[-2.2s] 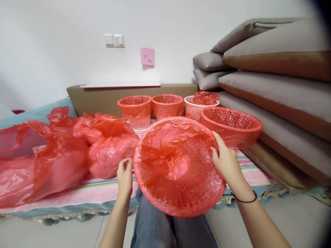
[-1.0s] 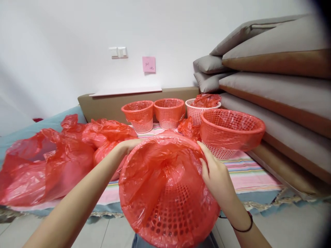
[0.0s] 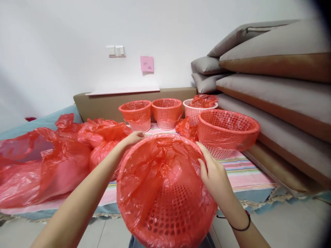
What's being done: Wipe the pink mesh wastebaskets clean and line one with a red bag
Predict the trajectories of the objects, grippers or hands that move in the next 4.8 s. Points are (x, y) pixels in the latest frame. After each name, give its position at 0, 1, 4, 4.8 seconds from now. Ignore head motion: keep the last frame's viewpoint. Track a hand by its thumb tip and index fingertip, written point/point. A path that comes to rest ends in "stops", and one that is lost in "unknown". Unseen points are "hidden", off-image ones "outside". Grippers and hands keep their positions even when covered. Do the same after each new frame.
large pink mesh wastebasket: (167, 192) (175, 186) (173, 183) (173, 184)
red plastic liner bag: (162, 175) (165, 175) (170, 168) (170, 167)
left hand: (148, 131)/(146, 134) (157, 135)/(156, 144) unknown
right hand: (203, 159)/(197, 143) (158, 168)/(156, 154) (171, 157)/(168, 149) (173, 156)/(175, 151)

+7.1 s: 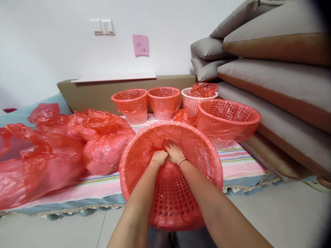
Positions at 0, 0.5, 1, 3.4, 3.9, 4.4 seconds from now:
right hand: (166, 152)/(163, 145) (181, 167)/(180, 161) (168, 157)/(171, 149) unknown

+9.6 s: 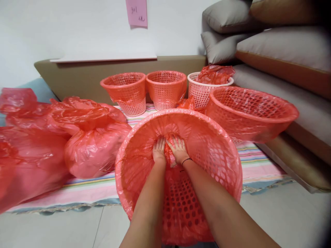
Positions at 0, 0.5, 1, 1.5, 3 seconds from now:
large pink mesh wastebasket: (178, 178) (180, 176) (183, 172) (189, 184) (179, 169)
red plastic liner bag: (171, 157) (172, 156) (176, 158) (172, 165) (171, 161)
left hand: (163, 153)/(165, 139) (170, 152)/(168, 138) (173, 197)/(176, 172) (144, 200)/(131, 177) (135, 175)/(128, 154)

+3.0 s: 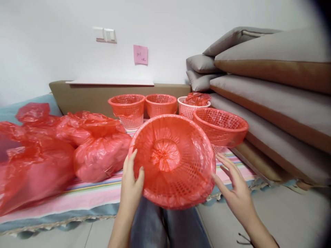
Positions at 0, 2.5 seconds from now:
left hand: (142, 166)/(137, 151) (149, 173)/(131, 155)

